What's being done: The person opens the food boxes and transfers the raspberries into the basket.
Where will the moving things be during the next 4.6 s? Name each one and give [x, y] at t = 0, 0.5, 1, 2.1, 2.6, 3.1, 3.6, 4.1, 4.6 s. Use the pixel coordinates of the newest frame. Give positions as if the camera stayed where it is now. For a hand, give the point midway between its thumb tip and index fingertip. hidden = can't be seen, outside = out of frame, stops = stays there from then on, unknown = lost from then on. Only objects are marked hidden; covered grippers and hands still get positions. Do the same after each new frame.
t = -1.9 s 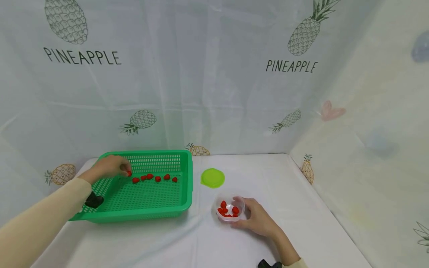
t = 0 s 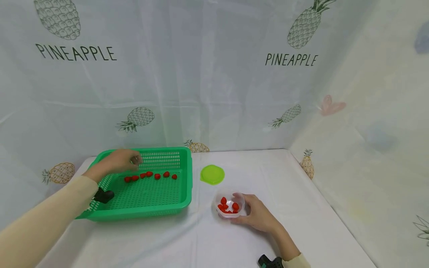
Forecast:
red raspberry: [235, 206] [235, 206] [235, 206] [235, 206] [236, 206] [235, 206] [236, 205] [232, 193] [198, 171]
left hand: [138, 169] [186, 168] [222, 188] [238, 208] [238, 209] [237, 209] [237, 207] [233, 196] [199, 176]

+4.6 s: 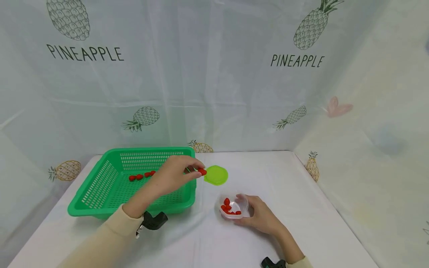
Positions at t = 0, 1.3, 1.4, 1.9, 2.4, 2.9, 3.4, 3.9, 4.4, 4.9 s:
red raspberry: [202, 171] [177, 172] [177, 173] [176, 180] stops
left hand: [203, 176] [176, 175] [175, 176] [176, 182] [175, 182] [177, 170] [201, 172] [225, 188] [229, 198] [231, 202]

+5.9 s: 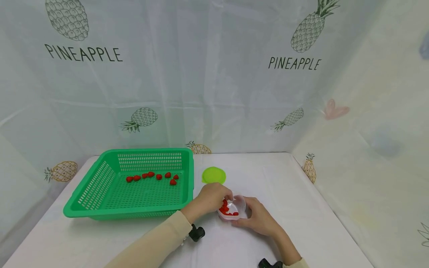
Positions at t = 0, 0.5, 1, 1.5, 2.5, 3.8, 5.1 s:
red raspberry: [225, 203] [224, 204] [225, 204] [230, 200] [191, 165] [165, 175] [165, 181]
left hand: [228, 204] [229, 204] [229, 205] [232, 204] [192, 167] [165, 177] [164, 183]

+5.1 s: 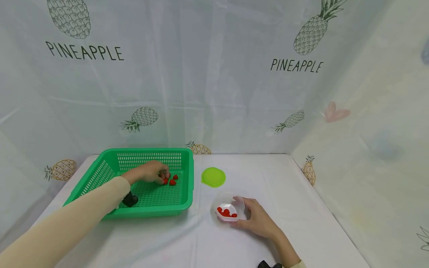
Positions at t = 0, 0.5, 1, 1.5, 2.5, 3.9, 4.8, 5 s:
red raspberry: [227, 212] [227, 212] [227, 212] [227, 212] [227, 212] [229, 208] [211, 177] [199, 171]
left hand: [164, 183] [168, 175] [200, 179] [227, 200] [230, 210] [232, 211] [213, 180] [200, 175]

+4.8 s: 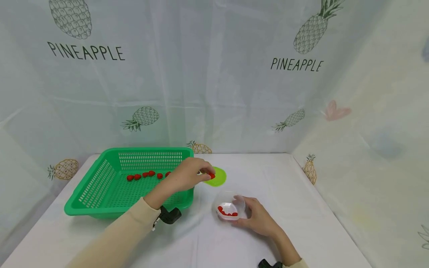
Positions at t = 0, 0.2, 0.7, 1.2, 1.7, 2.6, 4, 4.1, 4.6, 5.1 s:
red raspberry: [212, 176] [200, 170] [173, 165] [158, 167] [154, 170] [157, 179] [154, 185] stops
left hand: [213, 179] [201, 174] [172, 167] [158, 169] [154, 172] [156, 182] [199, 179] [207, 184] [226, 202] [227, 207]

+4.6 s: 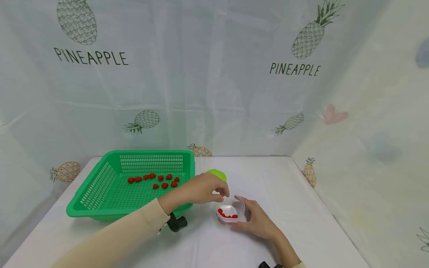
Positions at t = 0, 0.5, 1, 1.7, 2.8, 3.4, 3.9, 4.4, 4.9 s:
red raspberry: [220, 211] [220, 211] [220, 211] [223, 209] [227, 196] [204, 174] [174, 166] [160, 168] [152, 173]
left hand: [226, 203] [227, 209] [225, 211] [223, 214] [230, 197] [207, 175] [174, 165] [160, 168] [151, 173]

